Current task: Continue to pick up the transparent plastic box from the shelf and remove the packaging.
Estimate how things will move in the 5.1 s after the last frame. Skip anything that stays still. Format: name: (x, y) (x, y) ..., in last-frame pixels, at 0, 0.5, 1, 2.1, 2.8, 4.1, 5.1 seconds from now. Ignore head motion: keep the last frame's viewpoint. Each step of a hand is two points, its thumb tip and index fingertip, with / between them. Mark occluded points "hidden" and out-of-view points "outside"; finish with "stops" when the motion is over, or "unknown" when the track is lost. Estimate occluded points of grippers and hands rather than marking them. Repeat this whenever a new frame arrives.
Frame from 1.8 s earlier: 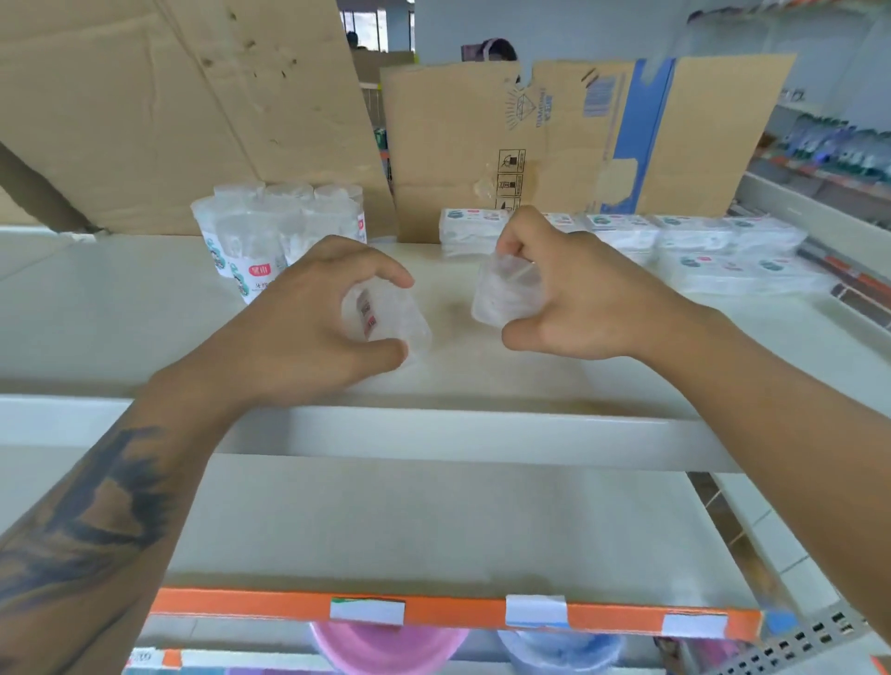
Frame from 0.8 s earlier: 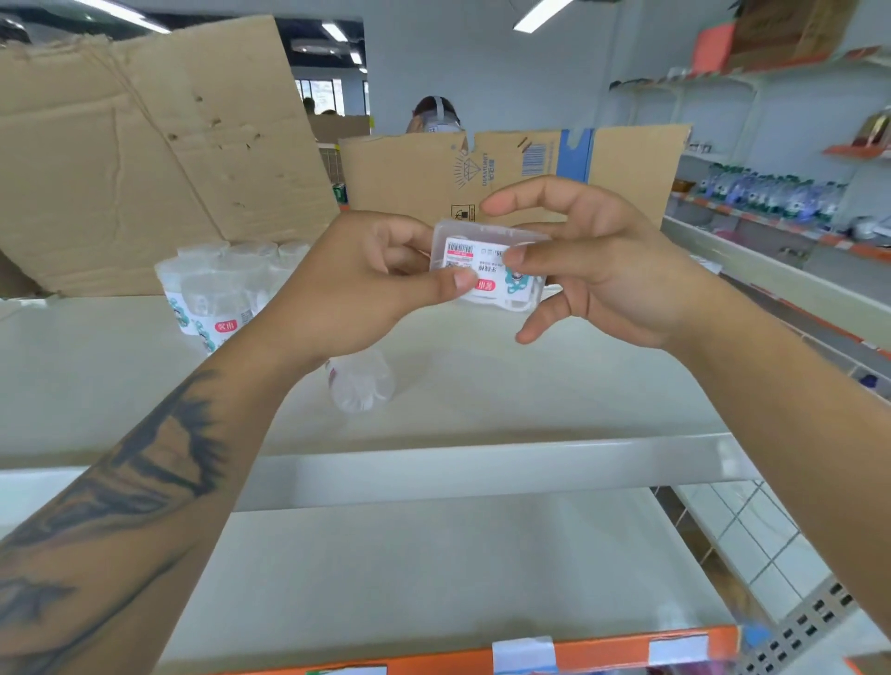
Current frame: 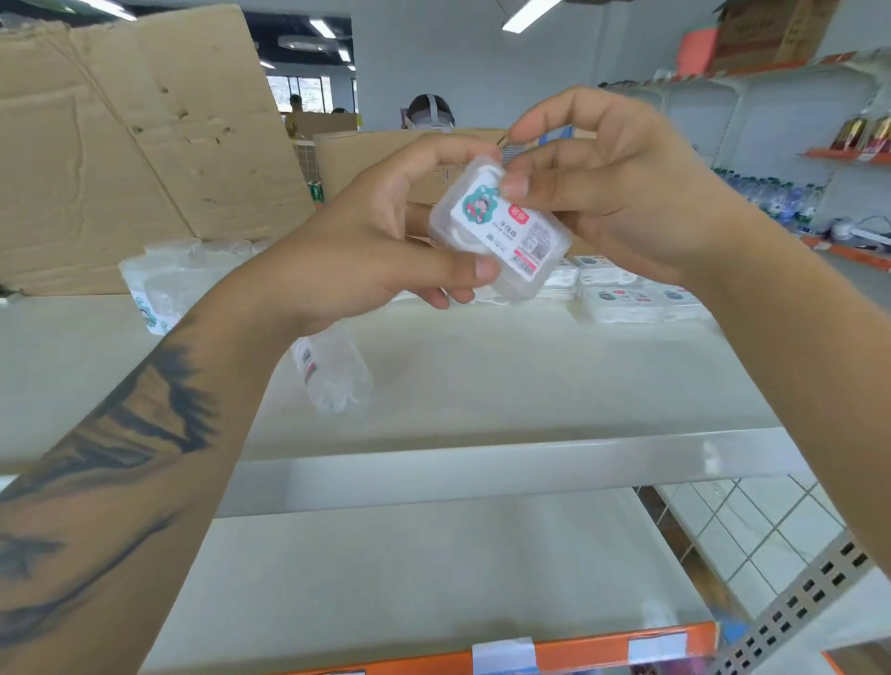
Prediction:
transparent plastic box with label: (498, 230) (526, 281) (555, 306) (564, 304) (564, 304) (564, 304) hidden
round clear plastic tub with label: (331, 369) (331, 369) (331, 369) (411, 344) (440, 288) (95, 324) (28, 341)
left hand: (483, 280)/(489, 176) (514, 330)/(480, 228) (417, 364)/(391, 331) (463, 319)/(444, 269) (383, 278)/(414, 307) (0, 459)/(13, 450) outside/(11, 438)
right hand: (511, 200)/(515, 150) (545, 321)/(527, 261) (573, 324)/(553, 298) (432, 379)/(425, 309) (466, 282)/(461, 221) (85, 317)/(127, 285) (47, 413)/(107, 353)

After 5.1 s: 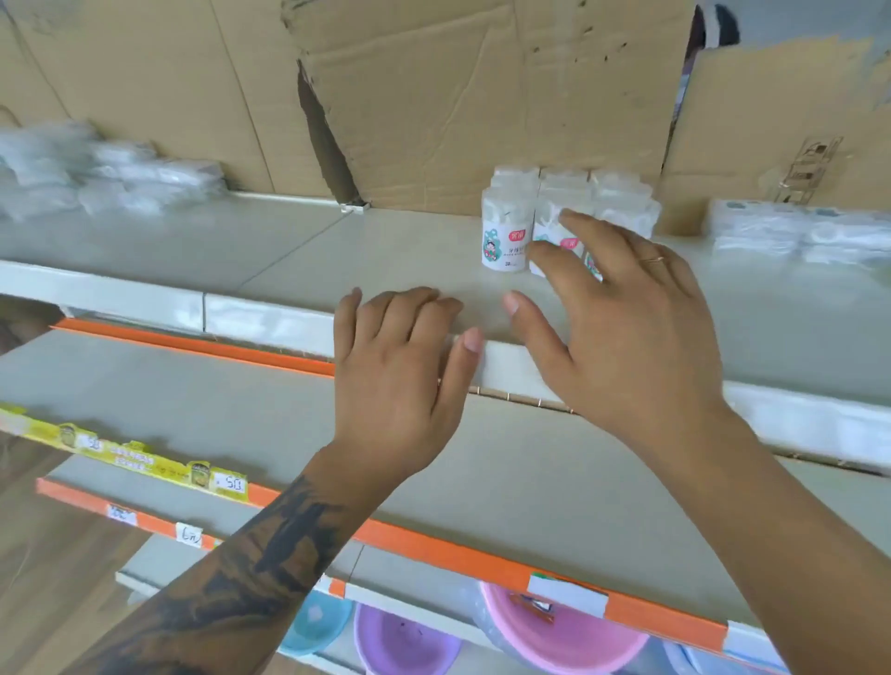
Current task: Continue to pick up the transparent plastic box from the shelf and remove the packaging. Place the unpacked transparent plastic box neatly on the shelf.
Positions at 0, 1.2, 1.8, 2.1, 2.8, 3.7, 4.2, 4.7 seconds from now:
transparent plastic box with label: (195, 173) (195, 173) (195, 173) (195, 173) (202, 176) (178, 148) (191, 218) (476, 396)
transparent plastic box with label: (125, 150) (125, 150) (125, 150) (125, 150) (131, 154) (86, 132) (53, 197) (256, 355)
left hand: (459, 323)/(445, 311) outside outside (56, 153)/(65, 138) (126, 157)/(133, 141) (95, 144)/(99, 119) (67, 216)/(91, 176) (301, 388)/(331, 313)
right hand: (520, 292)/(545, 251) outside (23, 195)/(52, 152) (111, 154)/(147, 129) (167, 181)/(187, 165) (137, 154)/(156, 131) (129, 234)/(158, 194) (408, 436)/(465, 370)

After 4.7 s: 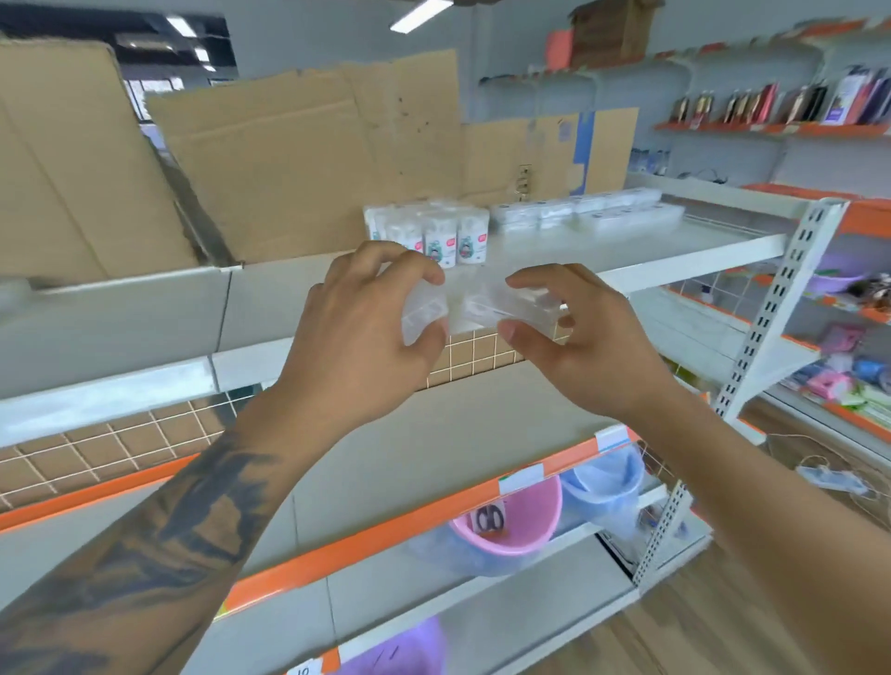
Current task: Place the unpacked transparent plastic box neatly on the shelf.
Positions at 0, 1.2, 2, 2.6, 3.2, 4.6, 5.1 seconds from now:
transparent plastic box with label: (507, 305) (608, 179) (587, 183) (584, 170) (612, 180) (583, 215) (616, 199)
transparent plastic box with label: (423, 310) (580, 195) (559, 238) (559, 238) (559, 238) (557, 218) (551, 193)
left hand: (442, 326)/(441, 280) (580, 203)/(574, 191) (580, 195)/(564, 178) (566, 177)/(559, 181) (601, 206)/(585, 167) (583, 218)/(552, 210) (555, 168)/(549, 201)
right hand: (503, 324)/(510, 285) (603, 192)/(600, 171) (581, 183)/(578, 183) (581, 175)/(570, 168) (600, 177)/(586, 169) (575, 227)/(559, 219) (579, 195)/(569, 166)

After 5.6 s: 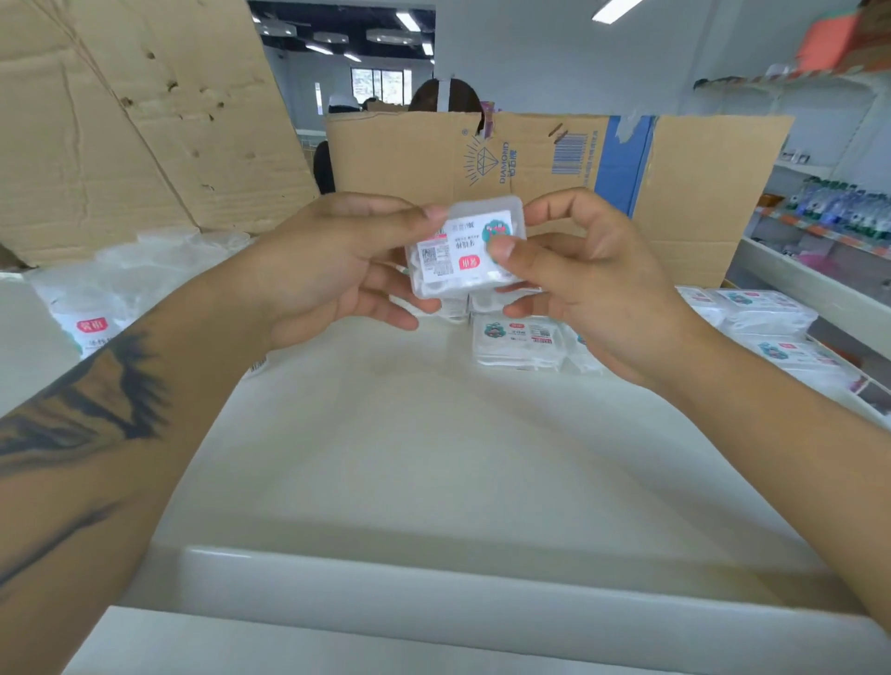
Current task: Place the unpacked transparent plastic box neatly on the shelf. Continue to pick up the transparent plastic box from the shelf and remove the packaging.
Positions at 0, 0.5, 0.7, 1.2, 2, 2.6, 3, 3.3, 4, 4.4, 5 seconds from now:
transparent plastic box with label: (518, 341) (518, 341) (511, 342) (500, 344) (504, 342) (500, 336) (467, 350) (436, 364) stops
transparent plastic box with label: (466, 246) (498, 289) (485, 311) (413, 354) (436, 338) (432, 326) (421, 337) stops
left hand: (442, 224)/(451, 253) (459, 303)/(462, 186) (462, 342)/(481, 248) (392, 381)/(396, 325) (438, 345)/(453, 317) (462, 336)/(446, 297) (327, 451)/(312, 377) outside unknown
right hand: (493, 245)/(518, 234) (499, 246)/(471, 251) (476, 269)/(486, 279) (485, 374)/(479, 304) (514, 355)/(478, 320) (487, 348)/(468, 289) (418, 405)/(414, 297) outside/(69, 627) unknown

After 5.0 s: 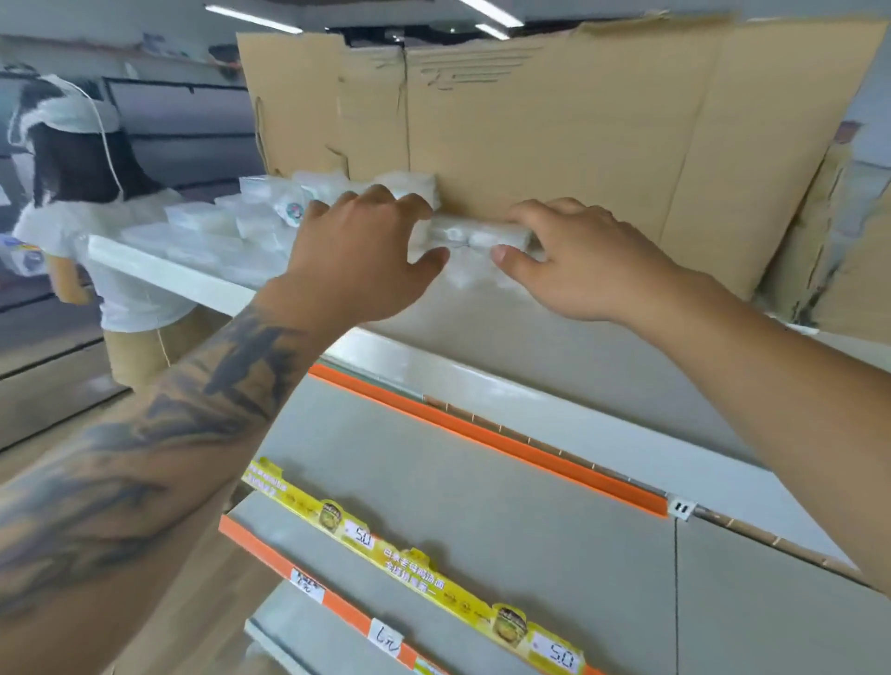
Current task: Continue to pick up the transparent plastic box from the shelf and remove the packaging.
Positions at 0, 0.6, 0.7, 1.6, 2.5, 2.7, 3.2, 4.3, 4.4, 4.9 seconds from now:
transparent plastic box with label: (552, 284) (534, 278) (536, 280) (569, 324) hidden hidden hidden outside outside outside
transparent plastic box with label: (406, 185) (412, 202) (409, 203) (425, 225) hidden hidden hidden outside stops
left hand: (442, 247)/(422, 209) (419, 218)/(433, 188) (415, 212)/(433, 190) (450, 249)/(474, 212) unknown
right hand: (498, 247)/(507, 214) (507, 293)/(527, 269) (509, 291)/(527, 271) (514, 339)/(548, 313) unknown

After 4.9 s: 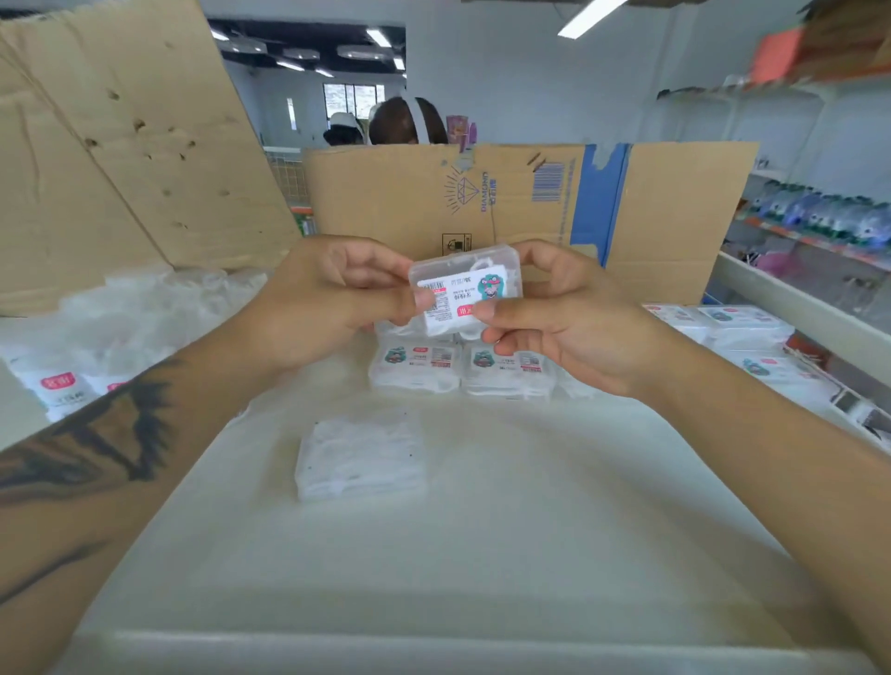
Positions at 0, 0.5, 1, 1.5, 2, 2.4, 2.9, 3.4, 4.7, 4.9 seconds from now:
transparent plastic box with label: (466, 290) (469, 282) (477, 327) (421, 321) (419, 337) (415, 339) hidden hidden (411, 356) (411, 356)
transparent plastic box with label: (361, 455) (361, 455) (361, 455) (361, 455) (371, 458) (372, 459) (324, 399) (350, 397) (508, 347) (509, 343)
left hand: (432, 308)/(421, 284) (452, 355)/(436, 275) (449, 381)/(448, 291) (376, 442)/(356, 348) (353, 500)/(351, 419) (355, 504)/(352, 424) (269, 355)/(309, 406) (289, 413)/(331, 431) (374, 532)/(384, 429) (377, 532)/(386, 432)
right hand: (479, 316)/(480, 280) (488, 280)/(497, 256) (482, 312)/(485, 286) (424, 368)/(425, 300) (426, 360)/(428, 323) (425, 358)/(419, 321) (371, 424)/(363, 371) (398, 368)/(422, 341) (530, 374)/(512, 333) (526, 373)/(507, 336)

